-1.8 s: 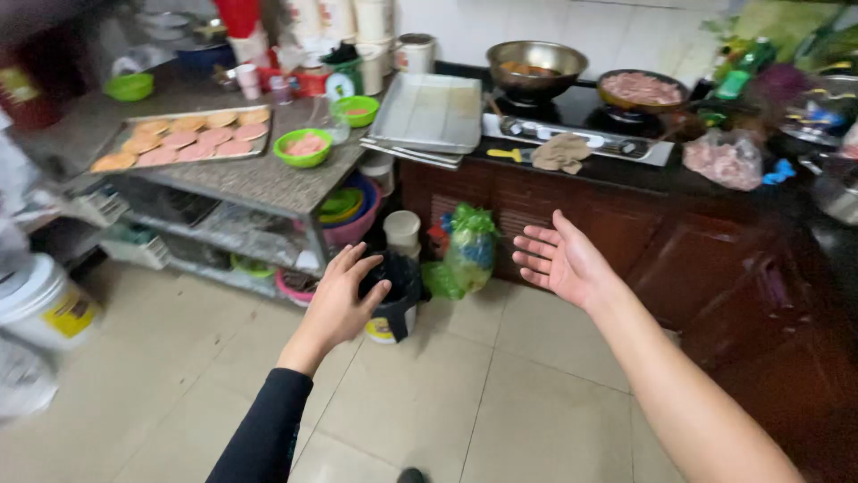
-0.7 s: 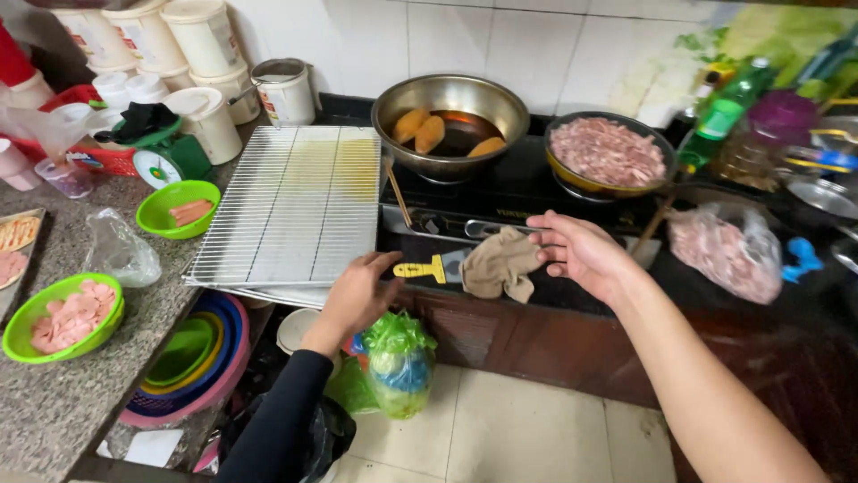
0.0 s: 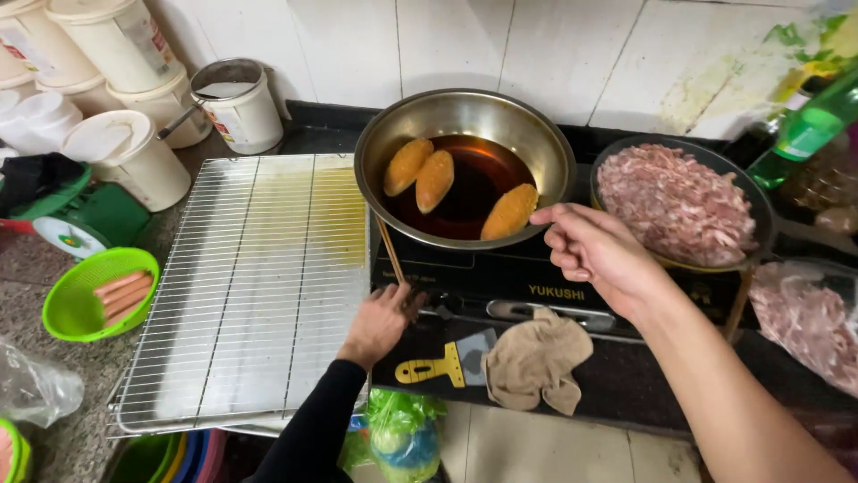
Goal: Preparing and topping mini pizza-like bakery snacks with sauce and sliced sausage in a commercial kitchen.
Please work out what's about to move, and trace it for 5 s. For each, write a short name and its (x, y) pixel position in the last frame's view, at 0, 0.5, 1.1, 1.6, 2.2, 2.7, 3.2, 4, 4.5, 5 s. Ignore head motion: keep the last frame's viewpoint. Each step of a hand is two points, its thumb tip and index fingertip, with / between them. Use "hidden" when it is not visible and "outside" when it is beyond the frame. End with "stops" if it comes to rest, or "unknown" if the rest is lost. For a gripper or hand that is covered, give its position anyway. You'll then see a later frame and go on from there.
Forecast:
pair of wooden chopsticks: (393, 258) (347, 231) (514, 184) (445, 91) (410, 127) (434, 90) (438, 81) (443, 84) (446, 86) (451, 78)
golden oval breaded bun: (434, 181) (434, 181) (434, 181) (434, 181) (435, 148) (461, 124) (464, 117) (472, 100) (478, 87) (481, 102)
golden oval breaded bun: (408, 165) (408, 165) (408, 165) (408, 165) (408, 165) (405, 148) (419, 123) (419, 123) (430, 111) (452, 101)
left hand: (408, 312)/(420, 290) (331, 259)/(327, 248) (463, 194)/(480, 202) (448, 69)/(444, 89) (420, 116)/(406, 129) (455, 85)/(444, 102) (459, 77)/(447, 86) (459, 113)/(442, 113) (463, 88)/(451, 94) (475, 87)/(467, 95)
right hand: (558, 215)/(537, 226) (451, 240)/(428, 255) (515, 165)/(497, 188) (547, 110)/(532, 144) (589, 78)/(571, 102) (605, 84)/(585, 107) (615, 88)/(593, 109) (627, 93)/(605, 111) stops

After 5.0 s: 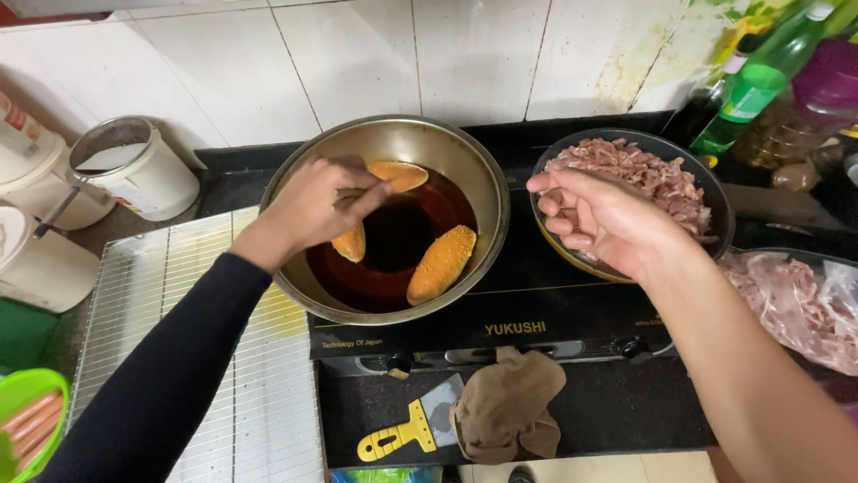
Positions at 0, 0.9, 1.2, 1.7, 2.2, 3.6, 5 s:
pair of wooden chopsticks: (359, 190) (413, 275) (404, 274) (404, 253) (365, 225) (417, 327) (368, 335)
golden oval breaded bun: (441, 264) (432, 256) (422, 255) (420, 244) (471, 206) stops
left hand: (388, 196)/(383, 200) (438, 274)/(425, 285) (426, 272)/(418, 275) (424, 247)/(411, 254) (390, 223)/(383, 219) (439, 333)/(417, 315) (732, 345)/(721, 350)
right hand: (555, 169)/(538, 191) (566, 182)/(546, 204) (572, 186)/(554, 208) (583, 187)/(562, 208) (541, 213)/(543, 219) (517, 252)/(518, 246) (830, 337)/(815, 342)

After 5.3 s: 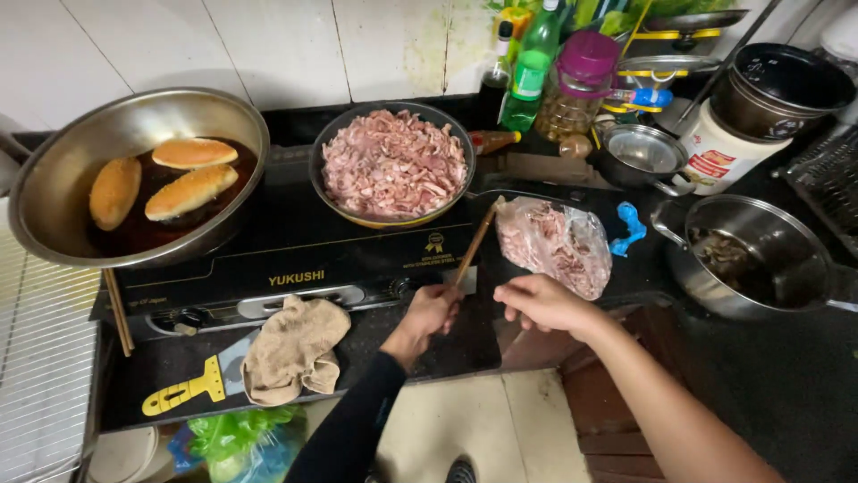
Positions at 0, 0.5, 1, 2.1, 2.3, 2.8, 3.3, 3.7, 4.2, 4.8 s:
pair of wooden chopsticks: (473, 248) (421, 240) (348, 174) (413, 111) (393, 115) (393, 96) (391, 119) (370, 87) (376, 116) (372, 114)
heap of sliced pink meat: (394, 164) (394, 164) (381, 166) (397, 134) (398, 147) (399, 136) (393, 158) (399, 144) (399, 155) (396, 161)
left hand: (456, 289)/(463, 298) (406, 287)/(407, 260) (370, 200)/(376, 189) (420, 164)/(424, 168) (396, 154)/(399, 154) (396, 148)/(404, 149) (395, 142)/(394, 151) (374, 124)/(387, 128) (382, 142)/(383, 147) (379, 141)/(383, 143)
right hand: (499, 294)/(502, 308) (426, 234)/(417, 253) (443, 184)/(453, 188) (473, 183)/(503, 175) (474, 184)/(503, 175) (476, 185)/(505, 178) (471, 184)/(500, 176) (472, 189)/(501, 181) stops

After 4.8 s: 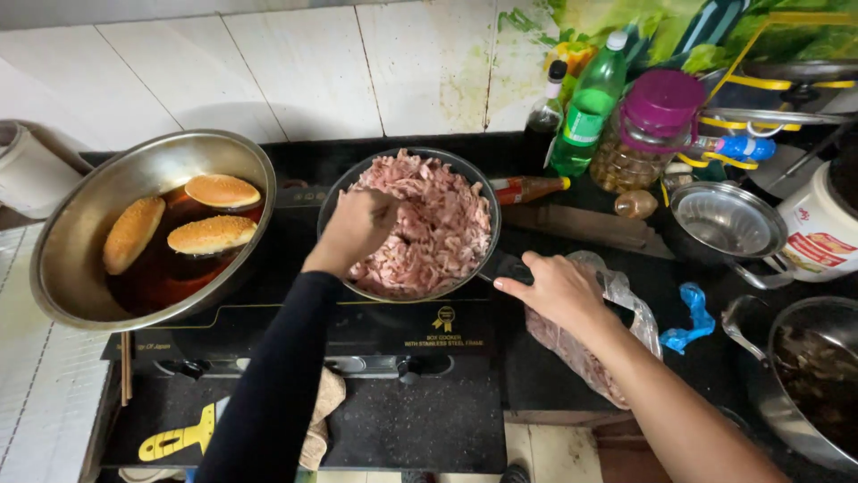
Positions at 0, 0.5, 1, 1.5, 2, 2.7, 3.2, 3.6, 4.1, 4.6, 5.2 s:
pair of wooden chopsticks: (385, 212) (374, 270) (401, 257) (383, 197) (328, 207) (372, 210) (409, 272) (408, 238) (369, 195) (336, 195) (371, 251)
left hand: (397, 216)/(402, 218) (392, 275)/(406, 269) (408, 258)/(414, 259) (395, 188)/(392, 188) (342, 204)/(355, 200) (387, 207)/(384, 212) (417, 279)/(433, 273) (416, 231)/(414, 237) (374, 194)/(370, 200) (350, 179)/(354, 181) (379, 251)/(398, 252)

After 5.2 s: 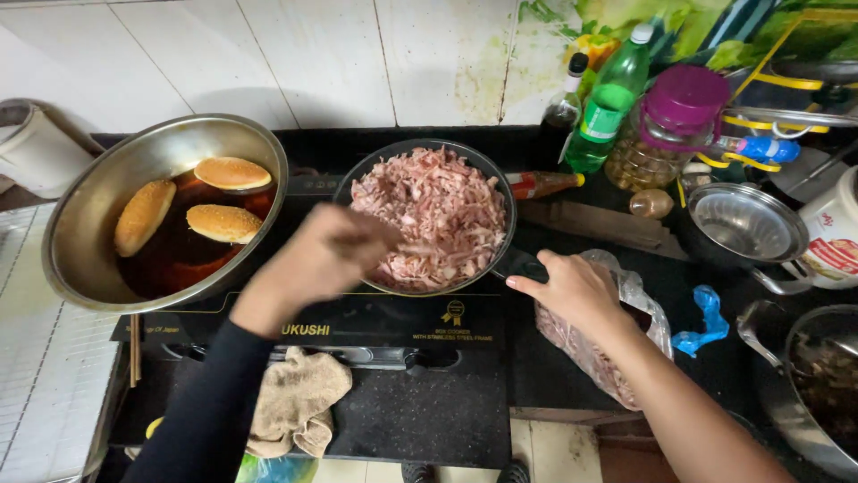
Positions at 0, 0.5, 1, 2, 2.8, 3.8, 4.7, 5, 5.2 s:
pair of wooden chopsticks: (375, 243) (427, 255) (408, 258) (391, 236) (382, 252) (372, 255) (334, 235) (394, 215) (399, 257)
left hand: (383, 243)/(401, 244) (432, 253)/(441, 245) (419, 264)/(429, 266) (408, 232)/(406, 236) (393, 242)/(391, 248) (392, 251)/(393, 249) (346, 224)/(348, 223) (412, 204)/(408, 210) (417, 252)/(417, 262)
right hand: (507, 285)/(545, 274) (514, 284)/(549, 272) (517, 283)/(551, 272) (513, 286)/(548, 280) (488, 313)/(507, 299) (490, 315)/(511, 309) (469, 234)/(473, 226) (519, 279)/(553, 256) (517, 285)/(544, 260)

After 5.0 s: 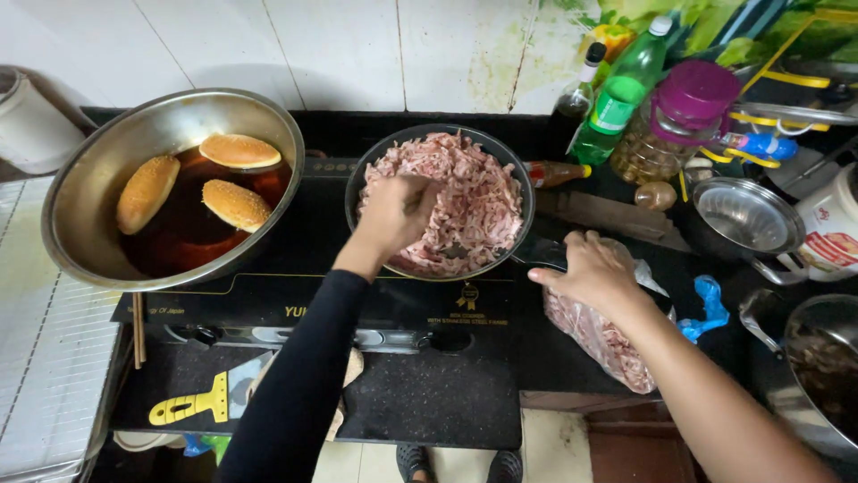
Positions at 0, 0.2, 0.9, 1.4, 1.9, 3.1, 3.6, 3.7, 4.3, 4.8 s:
pair of wooden chopsticks: (417, 200) (424, 244) (428, 206) (409, 186) (435, 207) (402, 220) (382, 171) (394, 160) (364, 212) (386, 192)
left hand: (435, 189)/(431, 196) (443, 239)/(441, 250) (444, 204)/(439, 212) (425, 186)/(437, 192) (451, 208)/(444, 220) (417, 217)/(414, 220) (405, 164)/(410, 163) (408, 155)/(414, 154) (370, 212)/(370, 209) (400, 189)/(405, 187)
right hand: (535, 270)/(570, 247) (533, 275)/(560, 251) (527, 275)/(551, 262) (527, 278)/(553, 256) (521, 278)/(545, 254) (531, 279)/(555, 266) (529, 278)/(551, 259) stops

